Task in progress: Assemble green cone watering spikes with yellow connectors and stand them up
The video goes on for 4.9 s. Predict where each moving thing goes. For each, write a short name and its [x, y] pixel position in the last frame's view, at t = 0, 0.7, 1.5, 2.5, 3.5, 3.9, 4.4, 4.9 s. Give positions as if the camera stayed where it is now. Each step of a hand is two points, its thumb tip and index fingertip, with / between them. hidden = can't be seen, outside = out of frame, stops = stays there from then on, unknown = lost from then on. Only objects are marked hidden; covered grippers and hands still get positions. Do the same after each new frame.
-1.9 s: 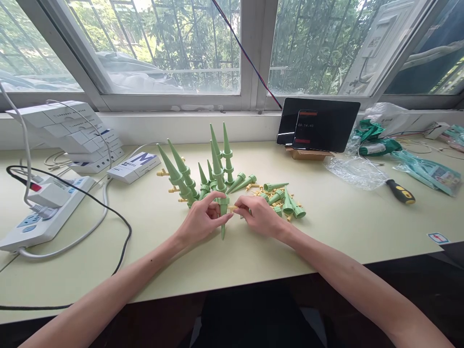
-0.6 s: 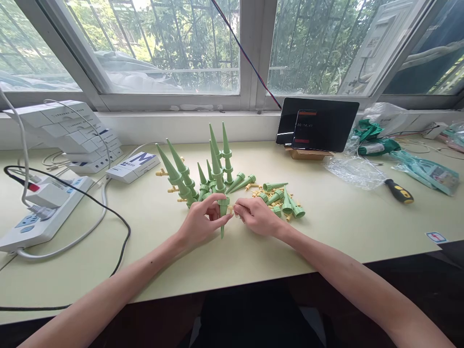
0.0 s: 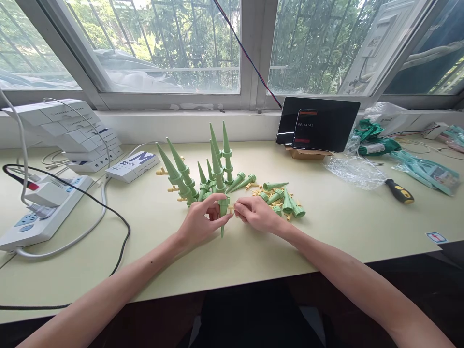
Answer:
green cone watering spike: [223, 213] [224, 212] [227, 216] stops
left hand: [230, 215]/[227, 203] [230, 215]/[227, 203] [228, 205]/[226, 202] [227, 207]/[227, 205] [228, 206]/[227, 206] [228, 206]/[226, 205] [225, 202]/[223, 204] [228, 206]/[225, 206]
right hand: [235, 205]/[242, 219] [234, 204]/[244, 220] [235, 202]/[244, 215] [233, 212]/[235, 213] [235, 207]/[234, 207] [237, 204]/[235, 205] [237, 204]/[236, 206] [235, 211]/[232, 208]

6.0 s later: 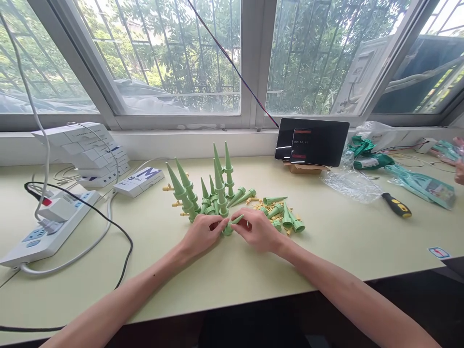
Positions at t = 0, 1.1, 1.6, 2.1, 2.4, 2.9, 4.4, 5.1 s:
green cone watering spike: [233, 224] [237, 207] stops
green cone watering spike: [245, 197] [245, 197] [245, 197] [245, 197] [245, 197] [245, 197] [245, 197] [247, 188]
right hand: [233, 226]/[231, 224] [237, 207]/[239, 208] [237, 209]/[236, 206] [236, 211]/[237, 204] [249, 201]/[248, 201] [256, 199]/[255, 204] [251, 192]/[251, 190] [261, 177]/[259, 175]

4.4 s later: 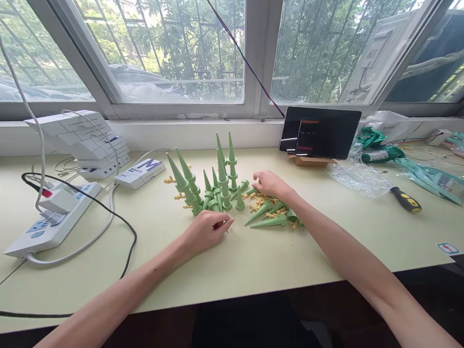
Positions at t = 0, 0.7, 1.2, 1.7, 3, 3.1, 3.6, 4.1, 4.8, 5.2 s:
green cone watering spike: [248, 191] [253, 181] [247, 213] [226, 235] [228, 236] stops
left hand: [232, 221]/[223, 232] [232, 221]/[222, 233] [230, 213]/[228, 225] [234, 214]/[236, 215] [235, 216]/[234, 220] [234, 215]/[234, 217] [233, 215]/[231, 221] stops
right hand: [254, 185]/[254, 182] [265, 169]/[262, 168] [256, 194]/[248, 192] [235, 218]/[230, 215] [236, 222]/[230, 216] [239, 218]/[234, 212] [256, 198]/[252, 199] [252, 205]/[248, 206] [254, 205]/[252, 211] [255, 204]/[250, 208]

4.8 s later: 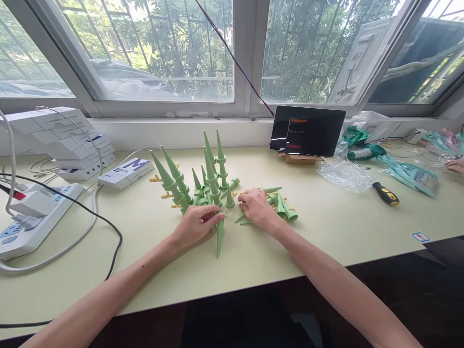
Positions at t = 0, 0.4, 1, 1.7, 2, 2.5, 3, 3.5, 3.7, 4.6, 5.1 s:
green cone watering spike: [220, 234] [220, 234] [218, 229] [220, 219] [221, 222] stops
small yellow connector: hidden [240, 199] [231, 206] [228, 209] [227, 210] [226, 210] [226, 211] [226, 213] [226, 213] [226, 210] [227, 210]
left hand: [224, 215]/[219, 220] [223, 214]/[219, 220] [220, 210]/[216, 219] [217, 206]/[214, 208] [218, 207]/[214, 211] [218, 206]/[214, 213] [218, 208]/[213, 214] [218, 209]/[214, 214] [218, 209]/[213, 214] [219, 210]/[218, 207] [218, 211]/[217, 209]
right hand: [244, 203]/[243, 210] [245, 202]/[241, 207] [234, 204]/[232, 207] [231, 206]/[232, 207] [229, 208]/[231, 209] [229, 210]/[231, 212] [230, 212]/[233, 215] [230, 213]/[234, 219] [230, 212]/[235, 220] stops

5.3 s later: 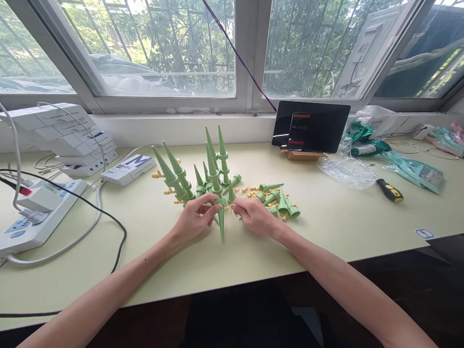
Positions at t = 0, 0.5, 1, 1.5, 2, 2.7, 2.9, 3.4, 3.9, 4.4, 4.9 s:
right hand: [233, 206]/[240, 216] [231, 207]/[237, 216] [230, 206]/[232, 211] [231, 206]/[229, 205] [232, 202]/[232, 201] [232, 202]/[235, 204] [232, 204]/[236, 205] [232, 207]/[237, 209] stops

